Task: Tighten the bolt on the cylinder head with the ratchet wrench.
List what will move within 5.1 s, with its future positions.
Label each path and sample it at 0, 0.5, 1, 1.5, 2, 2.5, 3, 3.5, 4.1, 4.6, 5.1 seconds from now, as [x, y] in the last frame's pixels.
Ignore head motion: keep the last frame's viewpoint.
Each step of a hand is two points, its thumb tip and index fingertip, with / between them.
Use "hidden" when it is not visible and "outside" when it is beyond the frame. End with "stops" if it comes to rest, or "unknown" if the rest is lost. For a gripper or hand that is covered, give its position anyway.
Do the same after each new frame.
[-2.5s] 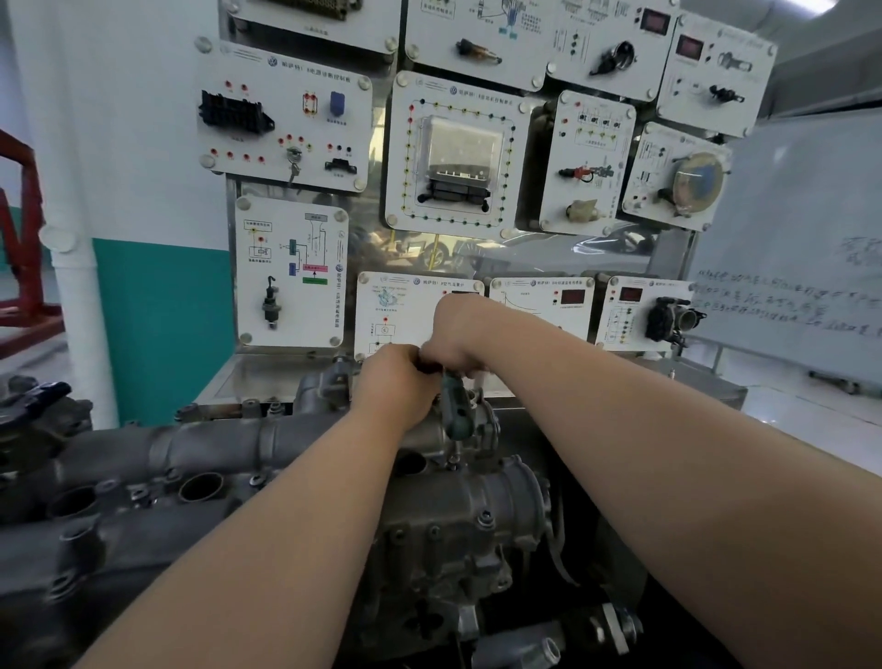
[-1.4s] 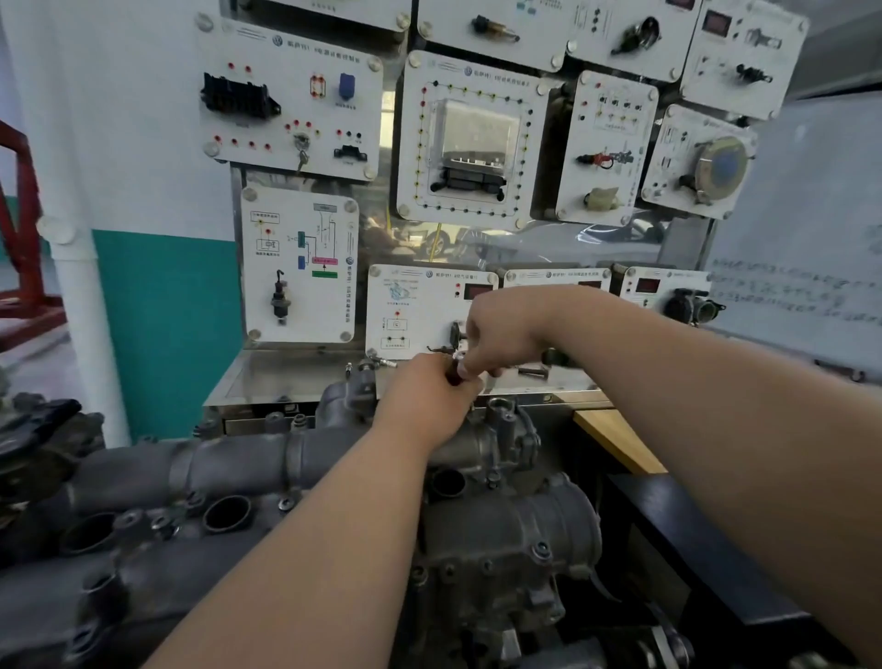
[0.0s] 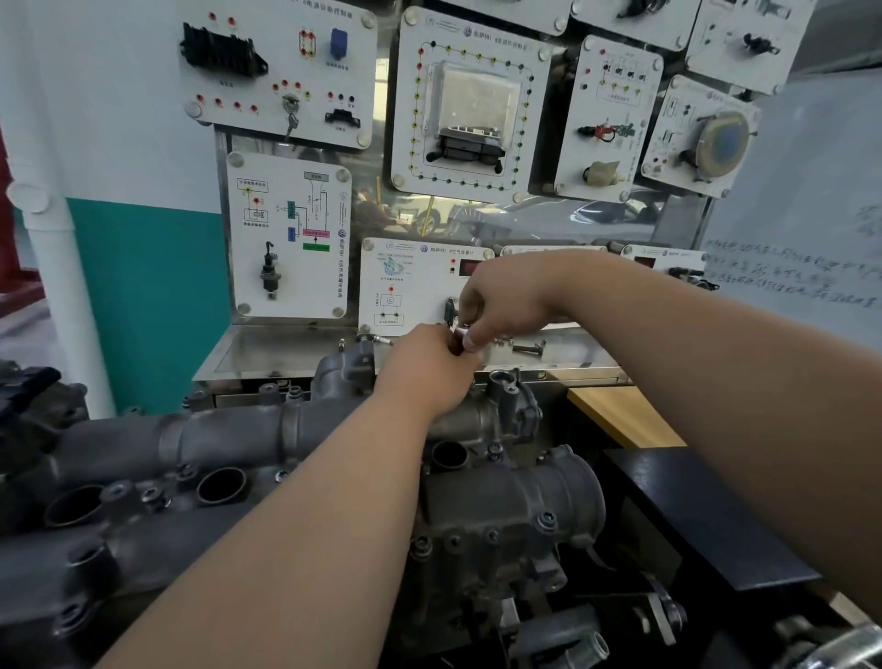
ratchet wrench with green-black handle: [466, 335] [463, 332] [484, 342] [552, 346] [531, 369] [551, 340] [468, 337] [546, 344] [549, 343] [514, 371] [544, 362]
right hand: [458, 345]/[479, 337] [456, 344]/[476, 338] [459, 333]/[490, 341] [460, 335]/[502, 344] [455, 340]/[493, 347] [462, 343]/[492, 346] [454, 340]/[477, 337] [461, 350]/[458, 317] [456, 325]/[490, 342] [457, 332]/[489, 344] [455, 337]/[501, 335]

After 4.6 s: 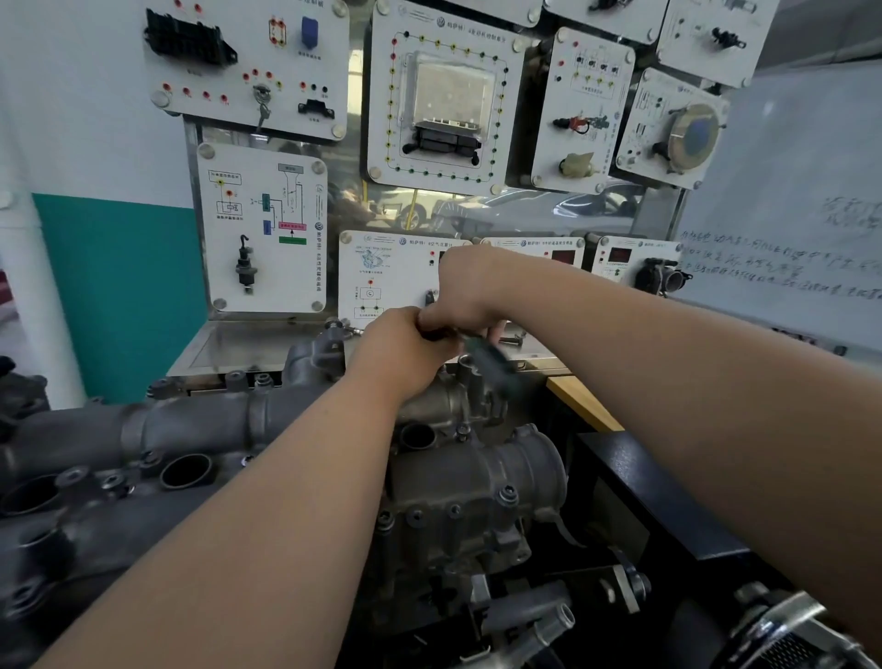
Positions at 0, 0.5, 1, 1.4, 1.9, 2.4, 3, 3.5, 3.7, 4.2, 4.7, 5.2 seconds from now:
ratchet wrench with green-black handle: [482, 355] [511, 346] [441, 324] [516, 313] [439, 322] [517, 328] [491, 366] [436, 329] [433, 324] [474, 358] [515, 321] [516, 331]
right hand: [426, 318]/[457, 329] [424, 323]/[469, 320] [430, 325]/[433, 325] [426, 328]/[429, 317] [428, 331]/[430, 316] [424, 324]/[441, 314] [415, 322]/[434, 326] [418, 321]/[443, 328] [415, 320]/[442, 322] [421, 310]/[454, 321] [438, 334]/[448, 324] [430, 329]/[457, 325]

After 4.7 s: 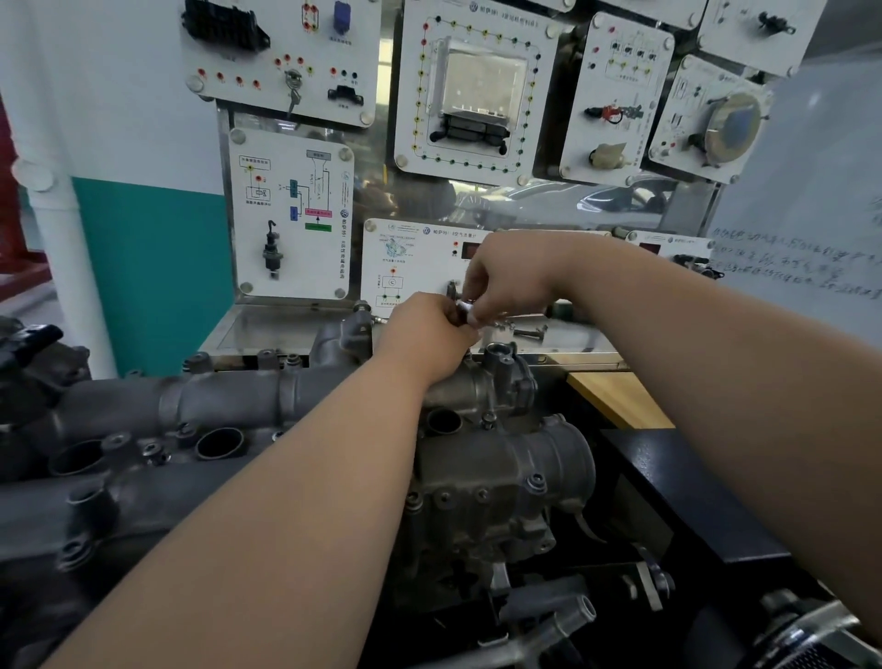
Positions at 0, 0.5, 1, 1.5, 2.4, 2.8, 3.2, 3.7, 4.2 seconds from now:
ratchet wrench with green-black handle: [544, 310] [545, 321] [542, 324] [533, 324] [527, 353] [584, 370] [632, 547] outside [508, 344]
small chrome bit socket: hidden hidden hidden hidden hidden hidden [543, 448] [550, 524] hidden
left hand: [480, 324]/[465, 336] [478, 324]/[467, 336] [474, 325]/[461, 341] [473, 324]/[459, 339] [471, 326]/[456, 344] [518, 337]/[493, 355] [566, 461]/[537, 464] [572, 556]/[525, 420] [457, 332]/[459, 318]
right hand: [465, 321]/[475, 312] [457, 315]/[485, 312] [454, 313]/[476, 313] [447, 311]/[467, 309] [456, 304]/[502, 325] [496, 307]/[518, 338] [562, 424]/[559, 464] [595, 524]/[547, 590] [495, 317]/[543, 357]

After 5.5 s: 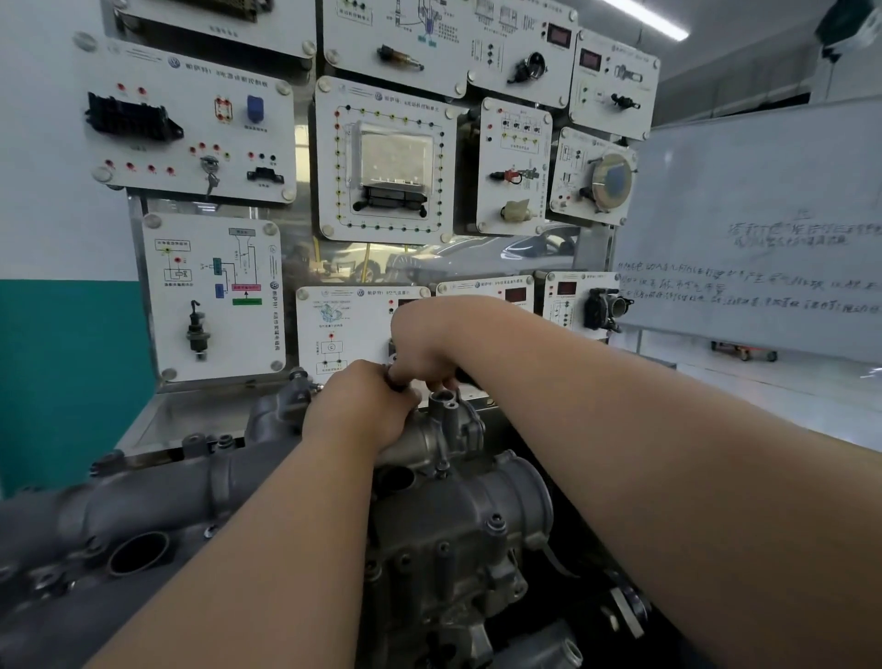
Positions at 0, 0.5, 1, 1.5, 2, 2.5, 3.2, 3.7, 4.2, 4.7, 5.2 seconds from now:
ratchet wrench with green-black handle: [458, 375] [440, 384] [423, 332] [836, 616] hidden hidden outside outside outside outside outside
small chrome bit socket: hidden hidden [410, 345] [713, 483] outside outside outside hidden hidden hidden hidden
left hand: [411, 387]/[398, 404] [413, 388]/[402, 403] [425, 339]/[424, 353] [734, 486]/[702, 470] outside outside outside outside outside outside outside
right hand: [397, 367]/[424, 372] [409, 354]/[431, 370] [423, 308]/[440, 352] [783, 452]/[776, 503] outside unknown

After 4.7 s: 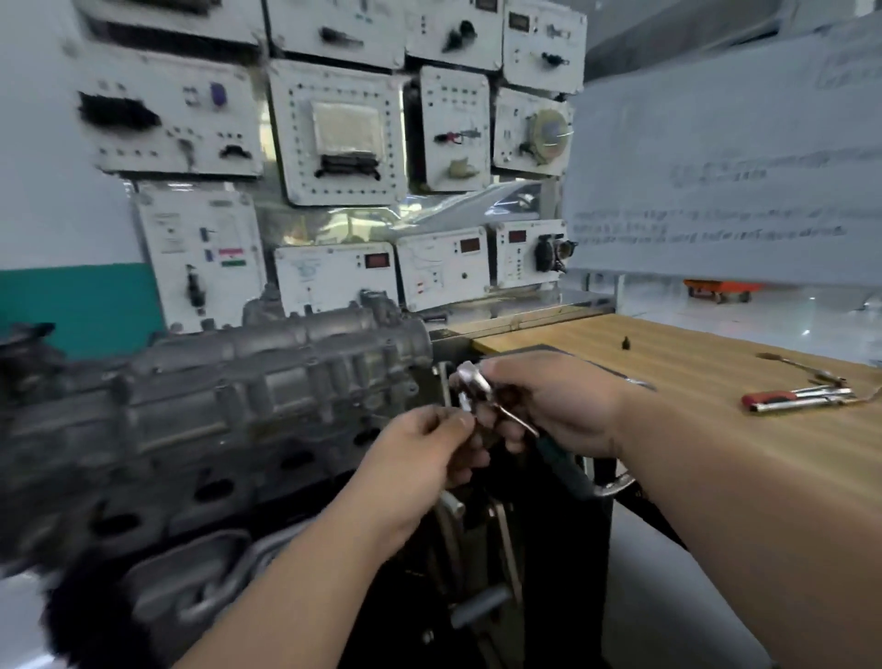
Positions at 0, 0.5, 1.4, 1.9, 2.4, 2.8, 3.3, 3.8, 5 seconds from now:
ratchet wrench with green-black handle: [535, 435] [444, 411] [360, 289] [422, 311] [345, 318] [422, 296] [411, 311] [421, 298] [411, 309]
small chrome bit socket: [466, 406] [367, 394] hidden hidden hidden hidden hidden hidden hidden
left hand: [466, 417]/[481, 430] [361, 409]/[365, 415] [337, 290]/[344, 292] [352, 312]/[345, 329] [358, 307]/[363, 304] [379, 312]/[365, 324] stops
right hand: [467, 368]/[461, 397] [376, 362]/[365, 384] [354, 283]/[386, 293] [361, 302]/[395, 316] [364, 293]/[376, 304] [359, 304]/[382, 302] [359, 298]/[383, 304] stops

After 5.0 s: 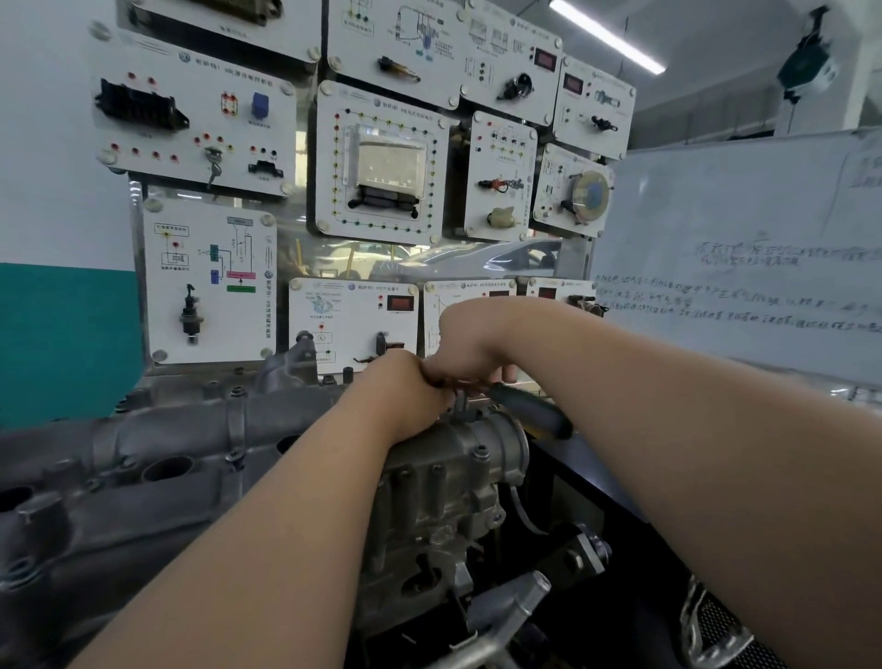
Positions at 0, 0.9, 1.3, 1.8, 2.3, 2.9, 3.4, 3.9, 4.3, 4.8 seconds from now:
ratchet wrench with green-black handle: [499, 395] [505, 397] [487, 410] [441, 407] [458, 405] [509, 391] [465, 398] [501, 365] [469, 418] [429, 370]
left hand: [440, 390]/[429, 403] [443, 397]/[439, 402] [443, 391]/[439, 383] [434, 382]/[433, 373] [433, 385]/[431, 365] [443, 396]/[444, 374] [437, 388]/[433, 372] [439, 387]/[428, 371] [436, 392]/[431, 400] [444, 393]/[425, 397]
right hand: [426, 367]/[462, 383] [421, 373]/[440, 378] [424, 365]/[460, 387] [427, 366]/[456, 396] [425, 365]/[455, 390] [418, 376]/[451, 380] [417, 365]/[445, 383] [421, 376]/[438, 365] [419, 359]/[462, 385] [419, 368]/[458, 376]

